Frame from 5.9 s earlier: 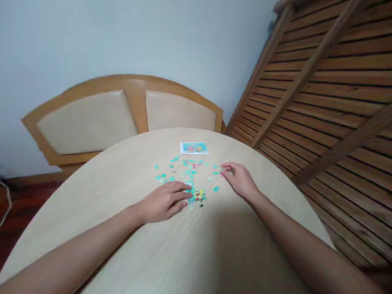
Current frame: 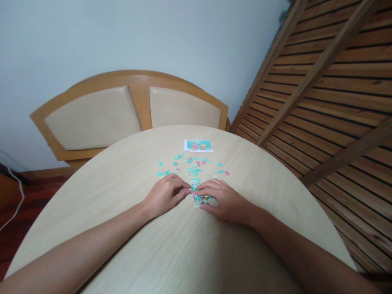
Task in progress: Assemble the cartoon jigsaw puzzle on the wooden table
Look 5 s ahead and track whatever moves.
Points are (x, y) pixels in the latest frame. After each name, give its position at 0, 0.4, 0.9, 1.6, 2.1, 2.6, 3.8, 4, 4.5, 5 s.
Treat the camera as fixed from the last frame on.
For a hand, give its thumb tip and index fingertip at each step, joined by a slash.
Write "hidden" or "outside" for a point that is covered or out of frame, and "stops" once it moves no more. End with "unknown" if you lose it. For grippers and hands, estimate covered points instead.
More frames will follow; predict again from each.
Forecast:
teal puzzle piece: hidden hidden hidden (179, 185) (182, 188) (184, 189) (189, 190) stops
left hand: (189, 191)/(191, 191) (188, 190)/(191, 190) (186, 189)/(187, 186) (181, 187)/(185, 182) (186, 192)/(189, 186) (185, 192)/(188, 182) (190, 195)/(192, 194) (190, 194)/(191, 193) (190, 192)/(192, 188) (190, 195)/(192, 195)
right hand: (200, 207)/(194, 197) (201, 207)/(191, 195) (202, 207)/(189, 194) (204, 207)/(192, 193) (207, 210)/(194, 195) (207, 210)/(193, 194) (205, 215)/(192, 199) stops

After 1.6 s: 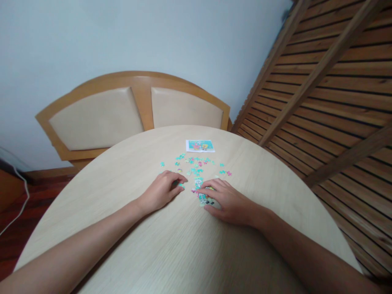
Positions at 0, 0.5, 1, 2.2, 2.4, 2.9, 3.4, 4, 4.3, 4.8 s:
teal puzzle piece: (181, 185) (184, 188) (186, 189) (191, 190) (191, 190) (191, 190) (192, 190) (193, 188) stops
left hand: (183, 187)/(187, 183) (188, 192)/(191, 186) (187, 192)/(190, 182) (192, 195)/(194, 194) (192, 194)/(193, 193) (192, 192)/(194, 188) (192, 195)/(194, 195) (190, 199)/(199, 194) (189, 201)/(198, 192) (185, 193)/(193, 192)
right hand: (206, 207)/(194, 193) (209, 210)/(196, 195) (209, 210)/(195, 194) (207, 215)/(194, 199) (207, 215)/(195, 199) (207, 215)/(193, 199) (207, 215)/(194, 199) (206, 210)/(194, 197) (205, 205)/(197, 194) (229, 173)/(228, 173)

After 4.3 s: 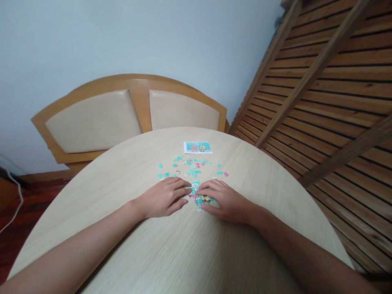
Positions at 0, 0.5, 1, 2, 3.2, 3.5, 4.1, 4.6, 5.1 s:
pink puzzle piece: (226, 174) (226, 175) (226, 175) (197, 191) (191, 200) (188, 199) stops
left hand: (187, 202)/(196, 194) (183, 194)/(191, 193) (177, 192)/(190, 189) (196, 199)/(196, 191) (189, 204)/(190, 200) stops
right hand: (203, 206)/(195, 195) (226, 174)/(226, 174) (226, 176)/(226, 175) (196, 192)/(196, 190) (199, 210)/(194, 199) stops

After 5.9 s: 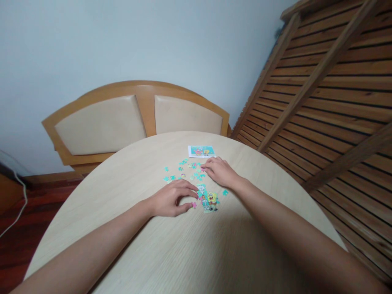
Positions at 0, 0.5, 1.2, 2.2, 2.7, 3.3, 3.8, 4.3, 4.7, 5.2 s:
bright pink puzzle piece: (203, 169) (213, 179) (213, 184) (213, 187) (213, 188) (212, 188) (213, 187) (203, 197) (200, 198) (200, 201)
right hand: (206, 169)/(201, 167) (214, 181)/(215, 184) (212, 184)/(210, 184) (213, 187)/(211, 185) (212, 187)/(212, 187) (213, 187)/(212, 188) (212, 188)/(211, 186) (204, 196)/(201, 197) (201, 197)/(200, 199) (202, 204)/(200, 200)

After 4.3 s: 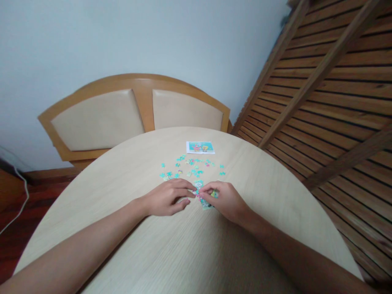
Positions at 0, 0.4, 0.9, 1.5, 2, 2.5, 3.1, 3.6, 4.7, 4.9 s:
pink and teal puzzle piece: (208, 163) (208, 163) (208, 163) (208, 163) (208, 163) (208, 163) (208, 163) (208, 163) (213, 176) (216, 178)
left hand: (189, 203)/(198, 200) (189, 202)/(197, 200) (189, 202)/(199, 199) (189, 206)/(200, 201) (187, 206)/(189, 199) (190, 204)/(191, 202) (193, 204)/(193, 202) (193, 207)/(194, 205) (193, 205)/(201, 202) (192, 206)/(200, 202)
right hand: (201, 193)/(198, 194) (198, 194)/(197, 196) (200, 202)/(198, 197) (199, 204)/(198, 199) (201, 205)/(197, 200) (201, 207)/(197, 199) (198, 209)/(197, 199) (199, 209)/(198, 199) (213, 179)/(210, 176) (215, 181)/(213, 177)

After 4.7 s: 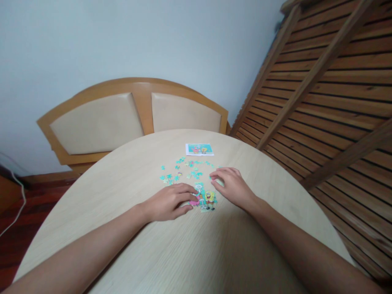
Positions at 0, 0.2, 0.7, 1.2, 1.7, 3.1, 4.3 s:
pink and teal puzzle piece: (213, 177) (215, 180) (217, 185) (217, 186) (208, 189) (195, 195) (193, 196)
left hand: (193, 207)/(201, 204) (192, 208)/(200, 204) (193, 206)/(201, 201) (193, 205)/(201, 201) (194, 201)/(199, 195) (189, 191)/(192, 194) (192, 192)/(195, 196)
right hand: (212, 181)/(210, 178) (215, 183)/(212, 179) (217, 185)/(219, 185) (217, 186)/(219, 186) (210, 190)/(209, 192) (199, 206)/(196, 199) (199, 210)/(194, 207)

